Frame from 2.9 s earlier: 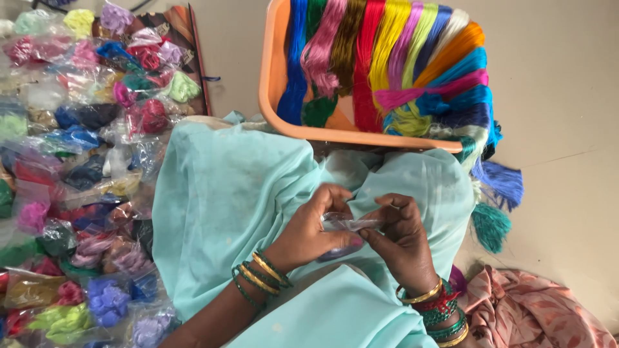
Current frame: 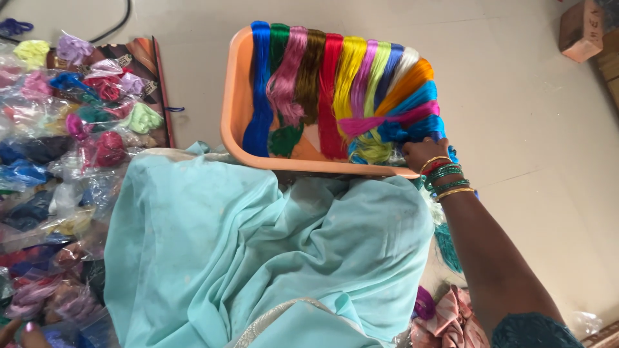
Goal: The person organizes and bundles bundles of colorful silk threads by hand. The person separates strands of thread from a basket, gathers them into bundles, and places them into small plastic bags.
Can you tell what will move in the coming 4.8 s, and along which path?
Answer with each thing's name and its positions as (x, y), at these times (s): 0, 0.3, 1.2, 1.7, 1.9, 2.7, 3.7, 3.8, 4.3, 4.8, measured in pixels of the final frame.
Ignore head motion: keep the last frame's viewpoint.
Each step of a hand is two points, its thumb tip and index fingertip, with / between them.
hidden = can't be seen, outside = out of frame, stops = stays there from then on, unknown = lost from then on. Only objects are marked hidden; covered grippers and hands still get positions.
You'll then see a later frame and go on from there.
pale mint-green silk thread skein: (404, 155) (406, 161) outside (357, 339) outside outside outside outside outside outside
right hand: (408, 158)/(405, 157) (416, 168)/(417, 165) outside (357, 306)/(344, 290) (357, 305)/(350, 294) (383, 314)/(379, 273) (356, 307)/(356, 289) (358, 312)/(357, 294) (355, 327)/(347, 312) (345, 334)/(331, 312)

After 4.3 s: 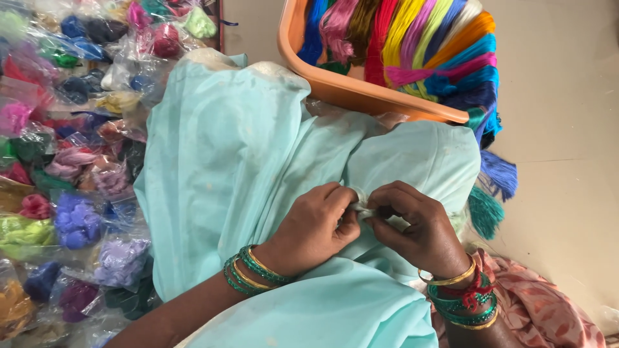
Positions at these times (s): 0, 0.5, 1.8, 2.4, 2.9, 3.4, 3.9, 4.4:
pale mint-green silk thread skein: (366, 207) (350, 208) (421, 207) (405, 205) (397, 223) (392, 217) (383, 210) (398, 216)
left hand: (353, 217)/(353, 206) (347, 216)/(339, 212) (351, 219)/(347, 204) (345, 212)/(341, 200) (364, 237)/(379, 220) (341, 219)/(352, 208) (362, 226)/(354, 204) (355, 208)/(356, 200)
right hand: (375, 227)/(371, 208) (365, 232)/(356, 204) (523, 220)/(515, 195) (475, 207)/(476, 179) (390, 233)/(390, 172) (495, 227)/(488, 207) (408, 218)/(395, 180) (484, 220)/(489, 186)

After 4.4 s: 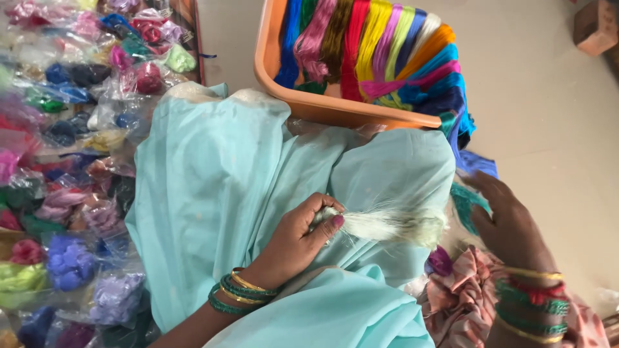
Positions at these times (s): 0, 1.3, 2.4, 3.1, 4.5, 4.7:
pale mint-green silk thread skein: (380, 226) (353, 214) (387, 221) (352, 234) (384, 223) (403, 220)
left hand: (339, 221)/(339, 214) (324, 231)/(341, 215) (328, 233)/(329, 218) (329, 242)/(345, 229) (340, 233)/(332, 217) (344, 234)/(336, 218)
right hand: (465, 223)/(466, 190) (373, 229)/(348, 197) (461, 219)/(445, 197) (368, 243)/(361, 188) (467, 227)/(478, 196) (358, 242)/(354, 196)

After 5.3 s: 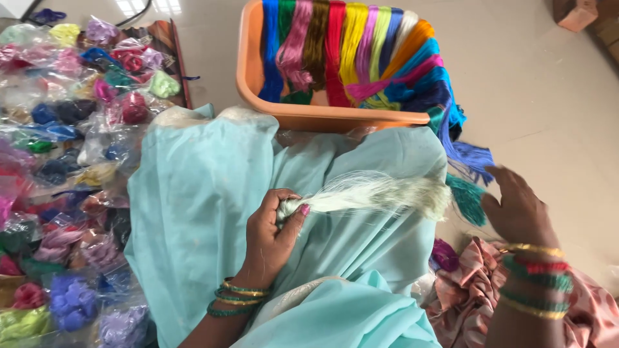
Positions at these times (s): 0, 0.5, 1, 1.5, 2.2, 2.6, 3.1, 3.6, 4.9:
pale mint-green silk thread skein: (363, 197) (370, 204) (375, 215) (394, 219) (342, 229) (382, 225) (396, 223) (401, 198) (344, 147)
left hand: (308, 211)/(301, 201) (321, 225)/(318, 213) (327, 233)/(328, 215) (321, 240)/(328, 222) (327, 237)/(333, 218) (318, 231)/(311, 222) (330, 238)/(326, 221) (363, 183)/(372, 166) (305, 122)/(334, 114)
right hand: (480, 198)/(486, 167) (436, 192)/(427, 178) (418, 212)/(419, 172) (465, 215)/(452, 193) (365, 232)/(362, 215) (480, 228)/(477, 227) (349, 237)/(326, 196) (492, 206)/(492, 177) (393, 192)/(379, 195)

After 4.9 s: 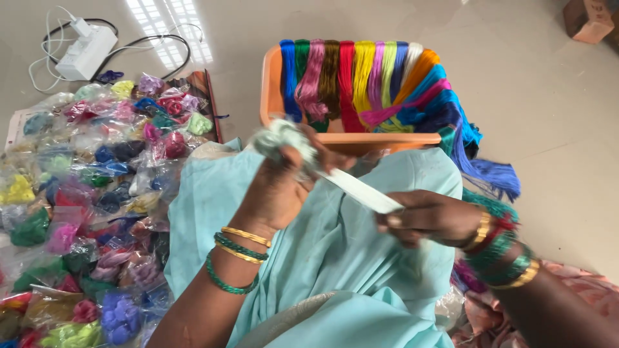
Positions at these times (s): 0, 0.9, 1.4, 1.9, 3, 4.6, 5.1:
pale mint-green silk thread skein: (340, 180) (307, 190) (75, 103) (219, 146) (391, 192) (445, 219) (420, 201)
left hand: (296, 164)/(325, 153) (257, 145)/(245, 141) (71, 42)/(36, 34) (219, 107)/(233, 38) (354, 194)/(361, 179) (414, 201)/(423, 193) (407, 177)/(408, 165)

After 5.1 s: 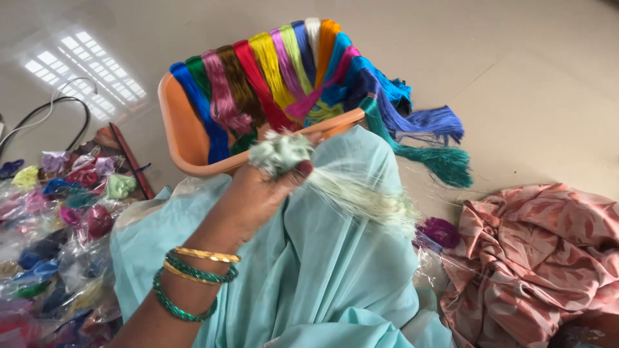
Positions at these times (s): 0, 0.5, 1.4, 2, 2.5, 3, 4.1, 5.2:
pale mint-green silk thread skein: (337, 186) (327, 179) (313, 258) (318, 256) (336, 203) (326, 242) (313, 240) (281, 263)
left hand: (311, 168)/(315, 152) (299, 147)/(308, 122) (208, 274)/(236, 268) (207, 216)/(184, 197) (302, 215)/(311, 238) (329, 252)/(338, 246) (313, 257)/(328, 263) (288, 270)/(298, 268)

